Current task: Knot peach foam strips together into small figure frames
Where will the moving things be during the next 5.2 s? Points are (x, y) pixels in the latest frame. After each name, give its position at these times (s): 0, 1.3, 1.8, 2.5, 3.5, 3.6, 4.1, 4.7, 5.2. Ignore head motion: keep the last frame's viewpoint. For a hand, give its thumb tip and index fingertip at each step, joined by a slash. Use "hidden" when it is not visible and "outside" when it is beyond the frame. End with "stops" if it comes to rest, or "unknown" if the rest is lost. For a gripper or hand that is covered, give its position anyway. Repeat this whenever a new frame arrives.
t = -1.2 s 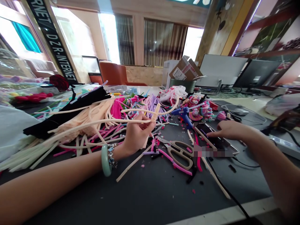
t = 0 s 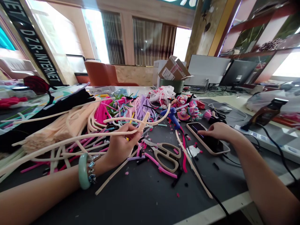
knotted peach foam strip figure: (141, 128) (143, 128) (144, 129) (144, 127) (144, 128) (144, 128) (145, 128) (147, 132) (151, 140)
left hand: (139, 133)/(137, 135) (142, 133)/(138, 136) (143, 134)/(139, 136) (143, 133)/(139, 136) (143, 134)/(139, 136) (143, 134)/(139, 136) (143, 134)/(139, 136) (145, 138)/(141, 142) (145, 147)/(142, 151)
right hand: (197, 130)/(210, 134) (208, 132)/(205, 133) (212, 137)/(210, 140) (218, 143)/(217, 146) (213, 137)/(212, 140) (210, 134)/(207, 136) (212, 133)/(210, 137) (219, 117)/(216, 119) (180, 157)/(167, 147)

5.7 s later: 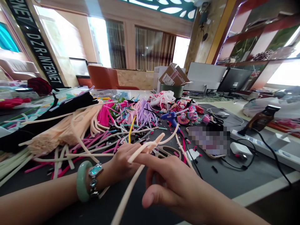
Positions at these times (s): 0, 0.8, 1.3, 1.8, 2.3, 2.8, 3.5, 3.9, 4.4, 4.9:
left hand: (145, 155)/(146, 154) (145, 153)/(144, 155) (147, 151)/(143, 154) (146, 151)/(142, 156) (146, 149)/(146, 149) (149, 146)/(148, 150) (150, 146)/(146, 154) (152, 147)/(148, 152) (150, 151)/(147, 163) (148, 145)/(144, 162)
right hand: (137, 207)/(127, 165) (143, 212)/(138, 190) (157, 189)/(156, 192) (165, 181)/(153, 188) (165, 177)/(152, 184) (169, 164)/(159, 167) (168, 165)/(159, 171) (169, 165)/(159, 171) (172, 163)/(160, 169) (171, 163)/(160, 170)

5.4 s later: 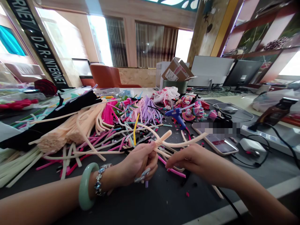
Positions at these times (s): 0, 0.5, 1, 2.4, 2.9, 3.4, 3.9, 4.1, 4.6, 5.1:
knotted peach foam strip figure: (158, 143) (159, 143) (159, 142) (159, 142) (159, 142) (161, 141) (161, 145) (161, 145) (167, 155) (180, 180)
left hand: (156, 141)/(150, 166) (157, 142)/(150, 166) (156, 141)/(149, 166) (157, 142)/(148, 167) (156, 143)/(151, 164) (158, 144)/(151, 160) (160, 147)/(156, 165) (159, 145)/(156, 163) (161, 153)/(163, 180) (175, 176)/(182, 202)
right hand: (176, 164)/(166, 171) (177, 170)/(168, 176) (174, 180)/(162, 172) (175, 173)/(168, 176) (176, 170)/(170, 176) (174, 167)/(174, 172) (169, 157)/(175, 170) (169, 155)/(176, 170) (169, 157)/(176, 172) (171, 161)/(167, 160)

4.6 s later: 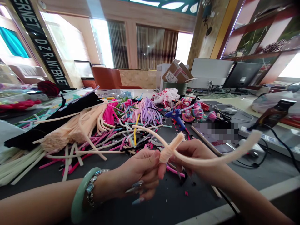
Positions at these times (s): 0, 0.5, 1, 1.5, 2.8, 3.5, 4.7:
knotted peach foam strip figure: (166, 154) (179, 177) (174, 163) (168, 153) (168, 149) (167, 150) (170, 145)
left hand: (161, 151)/(162, 177) (173, 174)/(181, 198) (169, 159)/(168, 177) (166, 151)/(160, 171) (163, 153)/(163, 150) (163, 153)/(164, 154) (163, 151)/(168, 146)
right hand: (168, 155)/(175, 170) (170, 160)/(166, 158) (167, 157)/(164, 159) (165, 166)/(164, 160) (166, 155)/(164, 157) (165, 157)/(162, 159) (168, 146)/(160, 151)

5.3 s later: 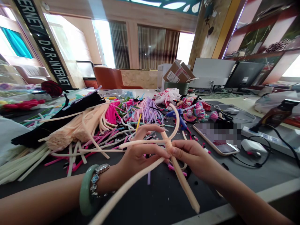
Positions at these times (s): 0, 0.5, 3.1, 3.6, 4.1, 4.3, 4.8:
knotted peach foam strip figure: (169, 146) (169, 146) (167, 157) (167, 153) (168, 151) (171, 147) (177, 138)
left hand: (165, 156)/(169, 160) (164, 155)/(167, 156) (157, 166)/(163, 162) unknown
right hand: (168, 149)/(170, 160) (168, 150)/(165, 157) (160, 167)/(165, 168) (163, 157)/(168, 166) (164, 151)/(165, 162) (166, 148)/(165, 159) (176, 139)/(171, 145)

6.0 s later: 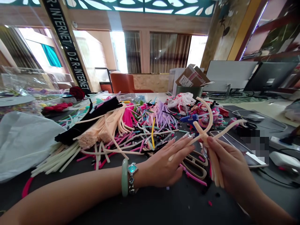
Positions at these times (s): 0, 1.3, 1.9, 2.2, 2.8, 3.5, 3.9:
knotted peach foam strip figure: (204, 137) (190, 149) (183, 156) stops
left hand: (181, 166)/(195, 147) (165, 138)/(174, 142) (185, 157)/(180, 158) (186, 160)/(181, 159) (184, 160)/(180, 146) (186, 155)/(183, 156) (187, 154)/(180, 157)
right hand: (206, 138)/(201, 142) (189, 153)/(188, 162) (183, 159)/(187, 171) (185, 158)/(189, 170) (185, 152)/(187, 170) (185, 150)/(193, 165) (185, 154)/(190, 169)

